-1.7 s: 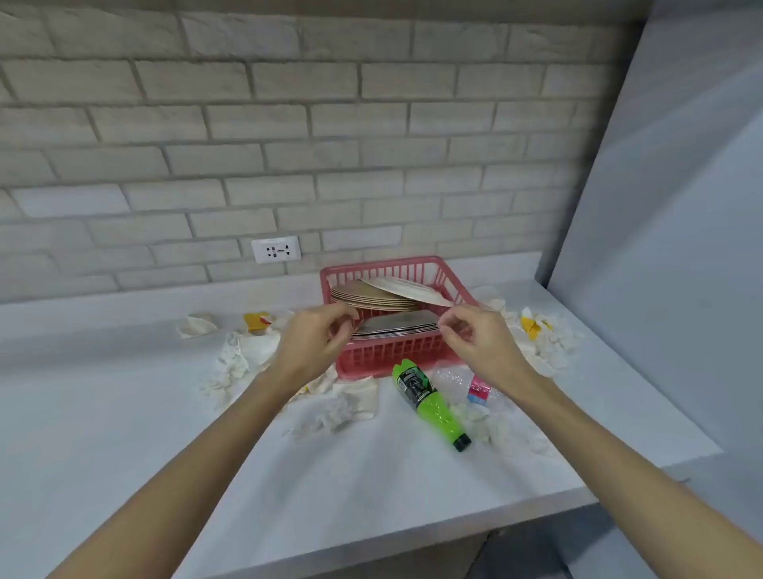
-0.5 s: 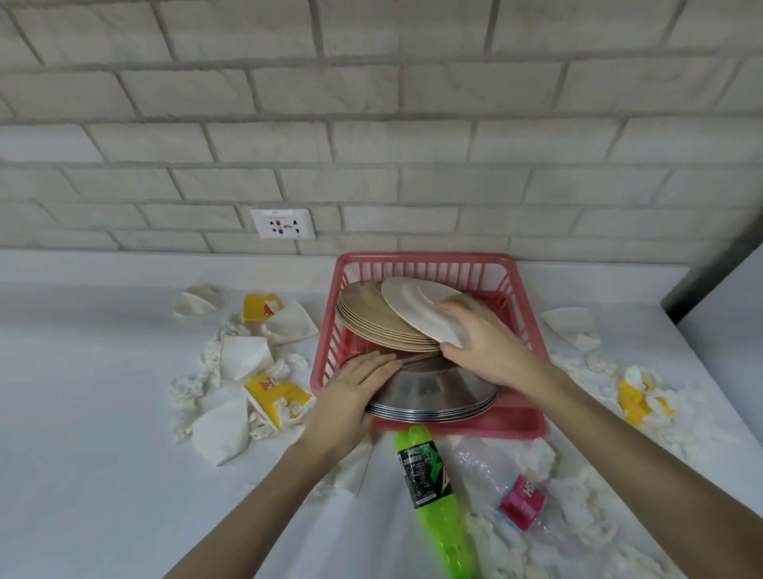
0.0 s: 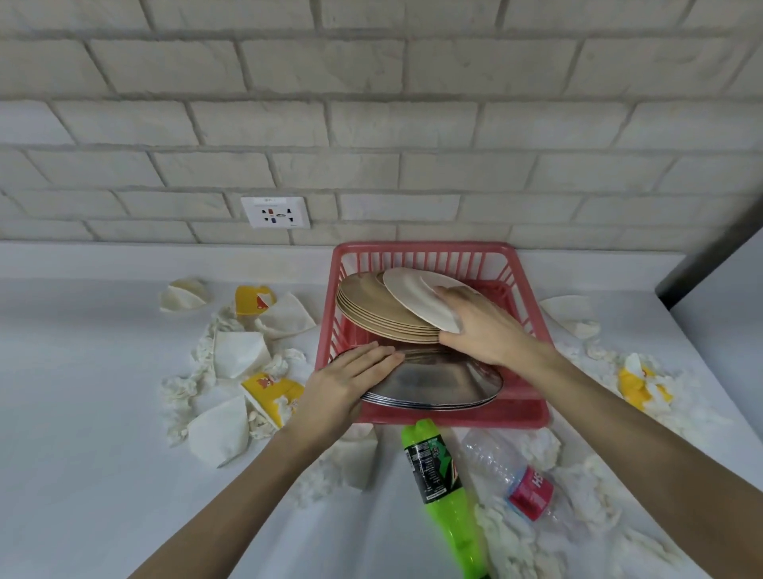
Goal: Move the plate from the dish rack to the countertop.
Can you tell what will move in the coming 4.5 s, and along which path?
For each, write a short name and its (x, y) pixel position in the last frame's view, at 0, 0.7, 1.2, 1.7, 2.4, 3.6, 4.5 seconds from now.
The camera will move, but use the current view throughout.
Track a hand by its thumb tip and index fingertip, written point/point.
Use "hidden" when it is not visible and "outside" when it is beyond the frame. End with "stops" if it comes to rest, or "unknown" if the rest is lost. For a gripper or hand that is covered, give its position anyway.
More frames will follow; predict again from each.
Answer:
stack of steel plates: (429, 381) (385, 349) (299, 308) (238, 358) (90, 431) (105, 444) (47, 449)
white plate with leaf pattern: (427, 298) (431, 294) (440, 296) (452, 302) stops
left hand: (367, 372)/(398, 356) (306, 354)/(326, 318) (231, 327)/(232, 326) (151, 398)/(150, 395) outside outside (142, 382)/(156, 365)
right hand: (443, 336)/(433, 288) (444, 318)/(442, 287) (454, 324)/(440, 278) (323, 326)/(321, 277) (82, 402)/(90, 362) (70, 418)/(93, 388) (190, 376)/(186, 357)

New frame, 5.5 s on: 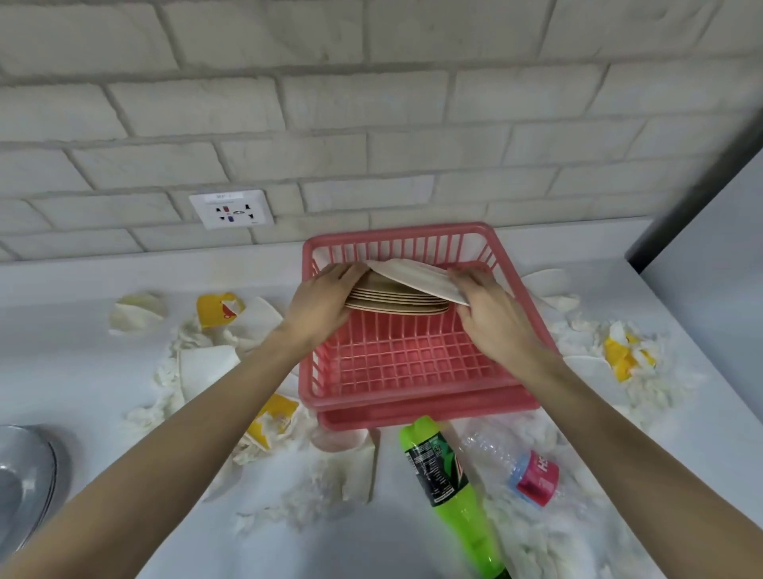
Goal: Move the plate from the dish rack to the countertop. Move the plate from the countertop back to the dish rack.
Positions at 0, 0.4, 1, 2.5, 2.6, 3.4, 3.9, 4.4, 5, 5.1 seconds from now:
stack of tan plates: (396, 295) (387, 273) (270, 293) (108, 438) (82, 449) (11, 490) (19, 489) (35, 513) (8, 520) (5, 523)
white plate with leaf pattern: (420, 279) (430, 260) (431, 310) (424, 315) stops
left hand: (344, 304)/(361, 270) (324, 270)/(347, 240) (167, 324)/(171, 285) outside outside outside outside outside outside outside
right hand: (465, 298)/(452, 269) (475, 282)/(461, 255) (468, 351)/(441, 309) (116, 423)/(112, 397) (91, 443)/(84, 422) outside/(23, 476) (16, 495)/(42, 460) (31, 513)/(34, 471) (22, 506)/(60, 450) (36, 511)/(62, 458)

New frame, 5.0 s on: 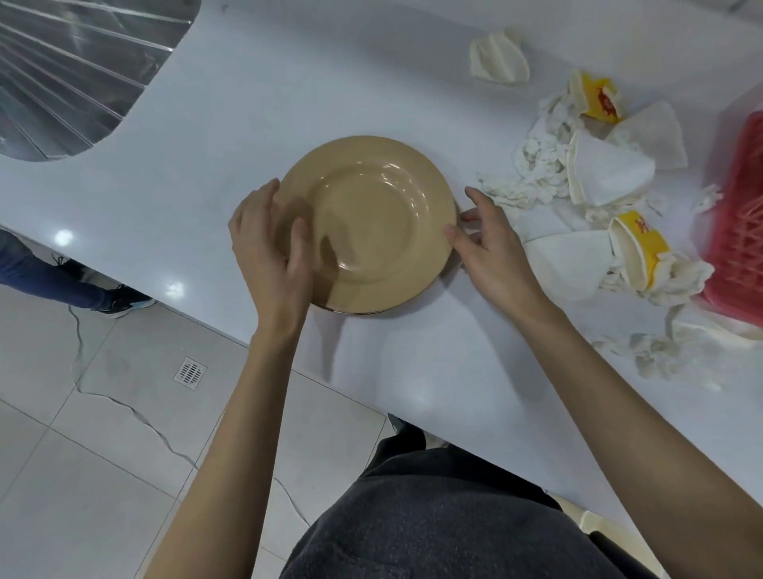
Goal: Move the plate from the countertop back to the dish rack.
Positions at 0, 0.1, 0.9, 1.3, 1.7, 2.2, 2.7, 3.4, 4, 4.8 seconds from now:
red plastic dish rack: (739, 221) (739, 221) (739, 221) (739, 221) (739, 221) (739, 221) (739, 221) (739, 221) outside outside
left hand: (296, 227)/(277, 185) (330, 240)/(327, 198) outside outside outside outside outside outside outside outside
right hand: (447, 222)/(466, 185) (464, 234)/(479, 195) outside outside outside outside outside outside outside outside

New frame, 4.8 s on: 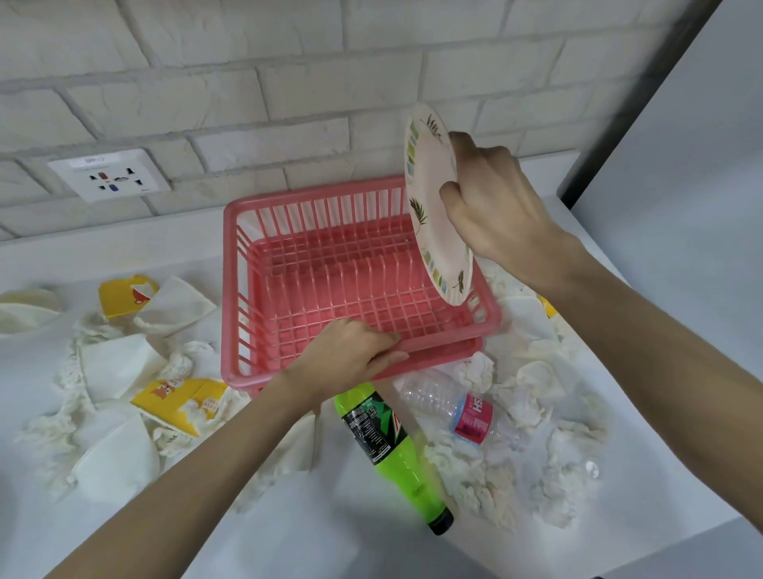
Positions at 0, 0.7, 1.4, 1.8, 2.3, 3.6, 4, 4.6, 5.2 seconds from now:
white plate with leaf pattern: (438, 205) (452, 231) (455, 230) (450, 219) stops
left hand: (406, 348)/(391, 342) (409, 346)/(394, 342) (399, 338)/(393, 336) (256, 303)/(255, 279) (265, 322)/(244, 284) (234, 391)/(236, 361) (40, 548)/(46, 525) outside outside
right hand: (466, 178)/(459, 162) (486, 212)/(482, 198) (473, 268)/(487, 225) (503, 254)/(484, 249) (471, 262)/(467, 243) (413, 370)/(408, 356) (154, 487)/(143, 482) outside outside

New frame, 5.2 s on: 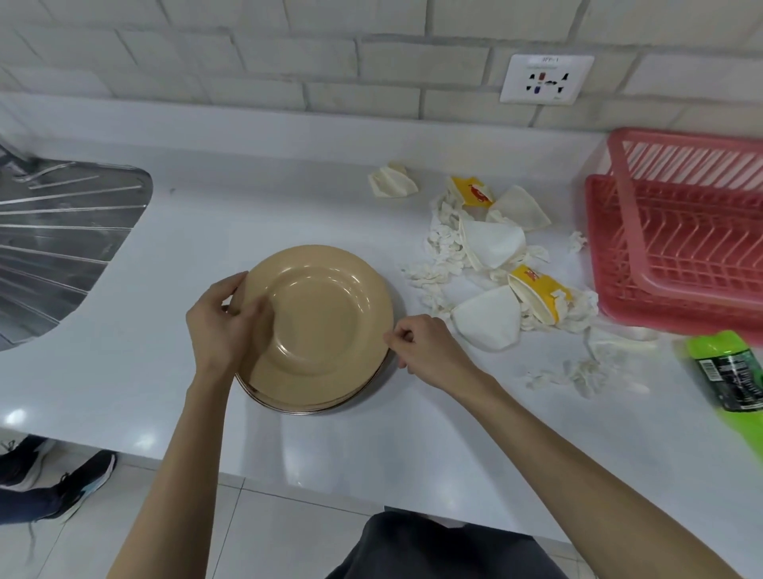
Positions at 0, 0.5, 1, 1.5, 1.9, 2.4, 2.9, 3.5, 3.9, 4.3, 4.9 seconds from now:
tan plate: (315, 322) (384, 285) (556, 250) outside outside outside outside outside outside outside outside
left hand: (262, 301)/(251, 275) (310, 267)/(319, 243) (494, 263)/(480, 225) (716, 235)/(718, 191) outside outside outside outside outside outside (635, 267)/(663, 261)
right hand: (389, 334)/(406, 353) (457, 298)/(462, 297) (672, 259)/(674, 226) outside outside outside outside outside outside outside (703, 260)/(681, 253)

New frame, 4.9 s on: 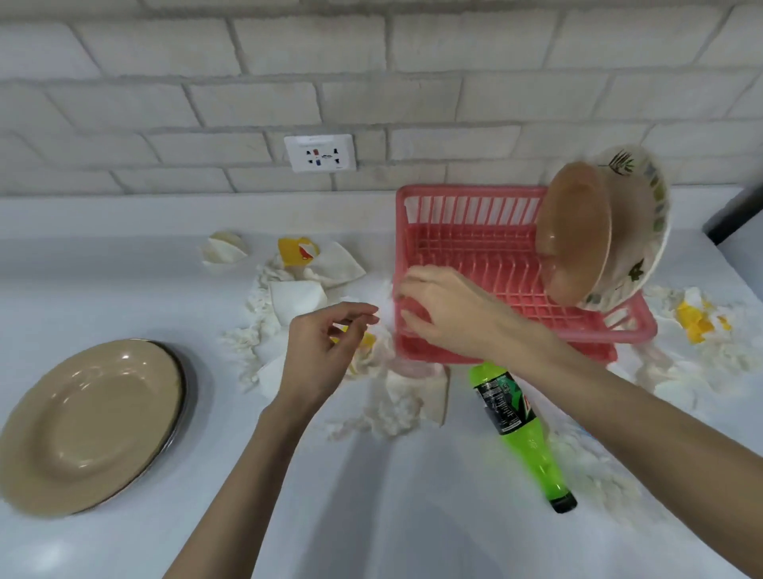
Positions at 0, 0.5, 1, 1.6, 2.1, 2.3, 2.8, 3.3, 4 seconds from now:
tan plate: (91, 424) (91, 424) (91, 424) (97, 415) (124, 368) (166, 342) (309, 293) (459, 266) (584, 196)
left hand: (358, 321)/(376, 313) (144, 400)/(163, 395) (61, 401)/(67, 389) (65, 382)/(55, 356) (76, 329)/(64, 298) (122, 300)/(101, 269) (258, 254)/(254, 224) (394, 256)/(387, 234) (512, 335)/(503, 314)
right hand: (407, 308)/(402, 301) (214, 396)/(213, 390) (158, 420)/(163, 403) (161, 422)/(159, 386) (191, 389)/(199, 342) (243, 364)/(249, 315) (388, 306)/(388, 267) (523, 246)/(531, 196) (647, 151)/(627, 129)

